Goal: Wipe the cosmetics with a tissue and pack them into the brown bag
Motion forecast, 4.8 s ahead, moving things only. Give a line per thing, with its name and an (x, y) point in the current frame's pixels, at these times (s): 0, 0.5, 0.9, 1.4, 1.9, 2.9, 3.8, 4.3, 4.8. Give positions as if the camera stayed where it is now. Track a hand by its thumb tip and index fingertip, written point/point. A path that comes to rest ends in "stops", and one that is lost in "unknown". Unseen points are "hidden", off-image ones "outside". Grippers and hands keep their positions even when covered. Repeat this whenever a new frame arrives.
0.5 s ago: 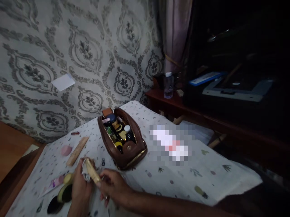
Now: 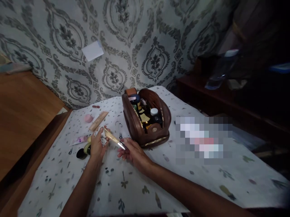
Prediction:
beige cosmetic tube with shiny cap: (115, 140) (107, 140) (106, 141) (106, 142) (105, 140) (106, 139) (105, 140) (109, 141) (110, 142)
crumpled white tissue: (104, 138) (93, 136) (91, 138) (90, 139) (88, 137) (89, 138) (89, 139) (102, 143) (101, 143)
left hand: (104, 127)/(105, 127) (95, 127)/(95, 128) (91, 127)/(93, 129) (91, 128)/(93, 129) (91, 129)/(94, 129) (91, 130)/(93, 133) (92, 130)/(93, 130) (105, 134)/(111, 137) (105, 136)/(110, 140)
right hand: (124, 138)/(120, 142) (114, 151)/(119, 147) (113, 147)/(116, 151) (112, 150)/(117, 148) (113, 149)/(116, 145) (114, 147)/(120, 144) (113, 147)/(119, 153) (113, 150)/(119, 153) (114, 148)/(116, 154)

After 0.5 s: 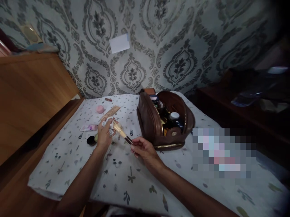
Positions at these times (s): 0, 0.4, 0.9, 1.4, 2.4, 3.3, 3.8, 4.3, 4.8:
crumpled white tissue: (111, 126) (108, 127) (108, 128) (106, 126) (106, 127) (106, 128) (118, 134) (118, 135) (126, 137)
left hand: (114, 117)/(112, 118) (111, 117)/(110, 119) (111, 117)/(111, 119) (111, 118)/(111, 119) (110, 119)/(110, 123) (111, 120)/(110, 120) (124, 127)/(127, 131) (124, 128)/(126, 134) (132, 133)/(134, 134)
right hand: (130, 145)/(132, 142) (130, 141)/(129, 146) (128, 144)/(131, 143) (130, 143)/(131, 140) (132, 141)/(135, 139) (131, 141)/(133, 148) (129, 143)/(133, 148) (131, 142)/(129, 148) (133, 139)/(133, 145)

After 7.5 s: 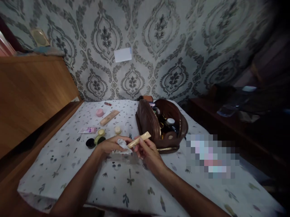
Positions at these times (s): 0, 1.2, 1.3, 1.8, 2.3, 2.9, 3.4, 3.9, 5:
beige cosmetic tube with shiny cap: (135, 142) (129, 135) (127, 135) (126, 141) (129, 135) (132, 135) (143, 140) (146, 143) (137, 145)
crumpled white tissue: (123, 147) (128, 141) (126, 137) (117, 137) (123, 141) (126, 147) hidden hidden (124, 144)
left hand: (129, 151)/(134, 146) (135, 139)/(129, 136) (132, 135)/(127, 133) (123, 126)/(121, 130) (131, 140)/(129, 136) (132, 146)/(131, 140) unknown
right hand: (139, 138)/(134, 140) (131, 147)/(133, 147) (131, 147)/(132, 148) (130, 148)/(128, 151) (132, 149)/(131, 141) (137, 145)/(132, 141) (137, 150)/(131, 140) (144, 145)/(139, 142) (142, 148)/(136, 147)

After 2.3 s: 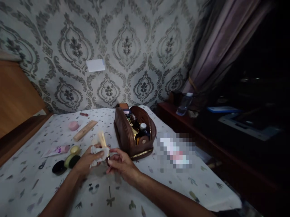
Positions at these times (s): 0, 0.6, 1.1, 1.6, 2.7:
beige cosmetic tube with shiny cap: (105, 146) (109, 146) (118, 149) (121, 152) (113, 155)
crumpled white tissue: (99, 154) (102, 161) hidden hidden (101, 158)
left hand: (107, 152)/(106, 148) (108, 158)/(108, 151) unknown
right hand: (108, 162)/(108, 153) (112, 157)/(109, 152) (111, 163)/(106, 153) (118, 156)/(114, 153) (116, 159)/(111, 159)

